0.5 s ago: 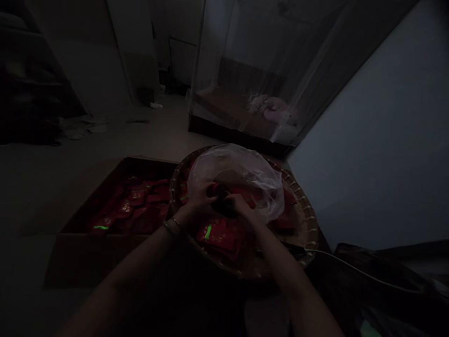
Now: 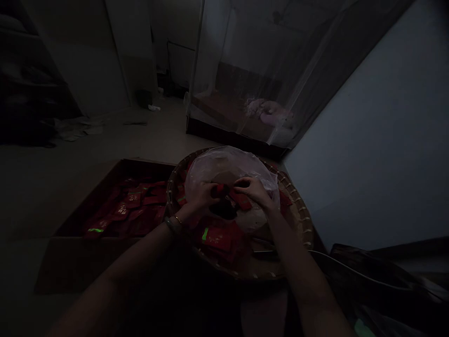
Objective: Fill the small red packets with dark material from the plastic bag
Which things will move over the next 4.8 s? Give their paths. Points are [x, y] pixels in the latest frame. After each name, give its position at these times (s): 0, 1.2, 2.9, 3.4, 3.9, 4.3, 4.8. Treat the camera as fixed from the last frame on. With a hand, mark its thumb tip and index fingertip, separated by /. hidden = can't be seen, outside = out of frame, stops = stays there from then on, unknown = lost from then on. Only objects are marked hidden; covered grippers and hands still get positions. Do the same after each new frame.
small red packet: [220, 191] [220, 191] [232, 199] [233, 199] [236, 208] [235, 207] [239, 207]
black corded heat sealer: [274, 254] [274, 254] [274, 254] [274, 254] [274, 254] [278, 236] [269, 206]
left hand: [219, 198]/[221, 189] [222, 198]/[222, 189] [226, 205]/[223, 203] [231, 214]/[229, 210] [241, 221]/[235, 217] [241, 218]/[237, 215] [246, 224]/[243, 219]
right hand: [235, 188]/[232, 185] [230, 208]/[225, 205] [238, 189]/[238, 192] [240, 193]/[241, 191] [255, 224]/[253, 221] [265, 242]/[258, 227] [251, 203]/[250, 198]

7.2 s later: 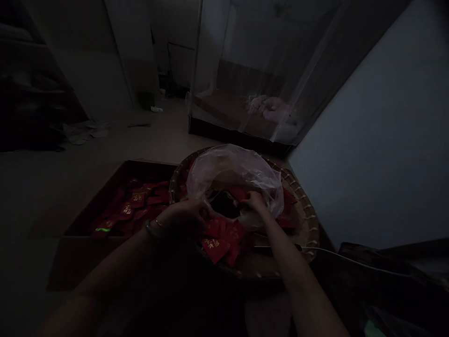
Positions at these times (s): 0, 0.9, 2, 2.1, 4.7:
small red packet: hidden [224, 188] [227, 192] [226, 194] [210, 183]
left hand: [207, 227]/[212, 219] [225, 197]/[226, 198] [220, 188]/[222, 189] [222, 191]/[225, 188] [212, 191]/[211, 182]

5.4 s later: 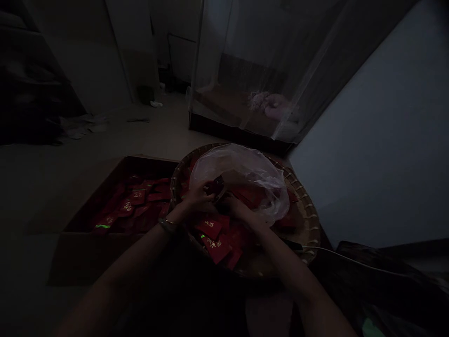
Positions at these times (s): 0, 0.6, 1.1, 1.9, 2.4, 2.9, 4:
small red packet: [215, 186] [223, 188] [230, 187] [226, 190] [229, 190] [235, 191] [242, 200]
left hand: [214, 194]/[216, 183] [222, 196]/[225, 185] [230, 193]/[232, 185] [226, 196]/[227, 187] unknown
right hand: [224, 211]/[216, 208] [244, 188]/[242, 185] [242, 180]/[236, 176] [244, 192]/[240, 189] [233, 187]/[233, 189] [245, 186]/[246, 192] [249, 196]/[251, 192]

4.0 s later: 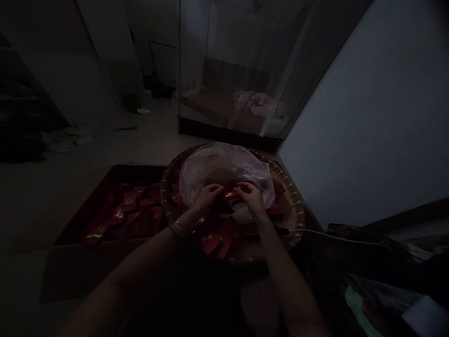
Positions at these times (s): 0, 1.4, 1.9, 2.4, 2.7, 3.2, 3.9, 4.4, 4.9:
small red packet: [229, 194] [226, 199] [221, 199] [237, 205] [238, 204] [236, 204] [223, 203] [219, 217] [223, 228]
black corded heat sealer: [270, 231] [270, 231] [264, 228] [262, 201] [263, 199] [258, 200] [263, 225] [259, 231] [259, 231]
right hand: [234, 189]/[237, 186] [259, 238]/[255, 217] [263, 238]/[256, 224] [253, 207]/[253, 198] [254, 207]/[253, 198] [250, 206]/[249, 200] [257, 228]/[253, 221] [225, 204]/[227, 212] [239, 195]/[238, 189]

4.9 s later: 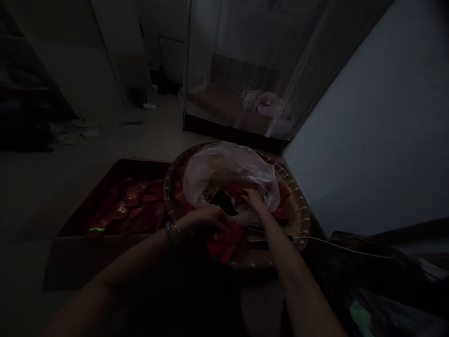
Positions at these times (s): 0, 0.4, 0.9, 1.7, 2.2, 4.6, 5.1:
small red packet: [239, 194] [239, 195] [239, 194] [228, 185] [220, 186] [237, 196] [230, 192]
left hand: [226, 231]/[227, 228] [227, 227]/[234, 224] [222, 205]/[226, 205] [224, 193]/[220, 188] [219, 185]/[217, 182] unknown
right hand: [242, 195]/[241, 190] [244, 194]/[243, 193] [242, 194]/[242, 193] [239, 185]/[241, 175] [233, 193]/[236, 192] [240, 194]/[241, 194] [233, 192]/[233, 193]

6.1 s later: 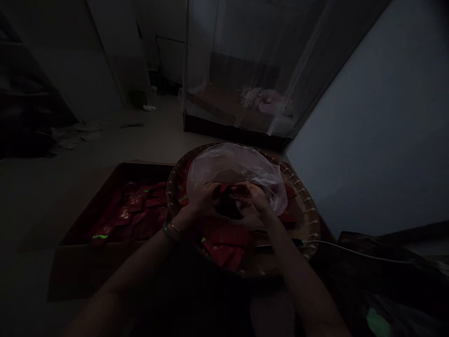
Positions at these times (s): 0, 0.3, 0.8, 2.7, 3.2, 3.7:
small red packet: [232, 191] [215, 192] [212, 190] [228, 192] [223, 190] [227, 193]
left hand: [218, 198]/[223, 188] [215, 197]/[216, 185] [214, 197]/[213, 184] [229, 203]/[230, 192] [221, 203]/[224, 194] [224, 204]/[225, 198]
right hand: [241, 186]/[235, 189] [231, 217]/[226, 209] [219, 210]/[212, 206] [237, 191]/[234, 191] [235, 217]/[230, 215] [240, 183]/[237, 180]

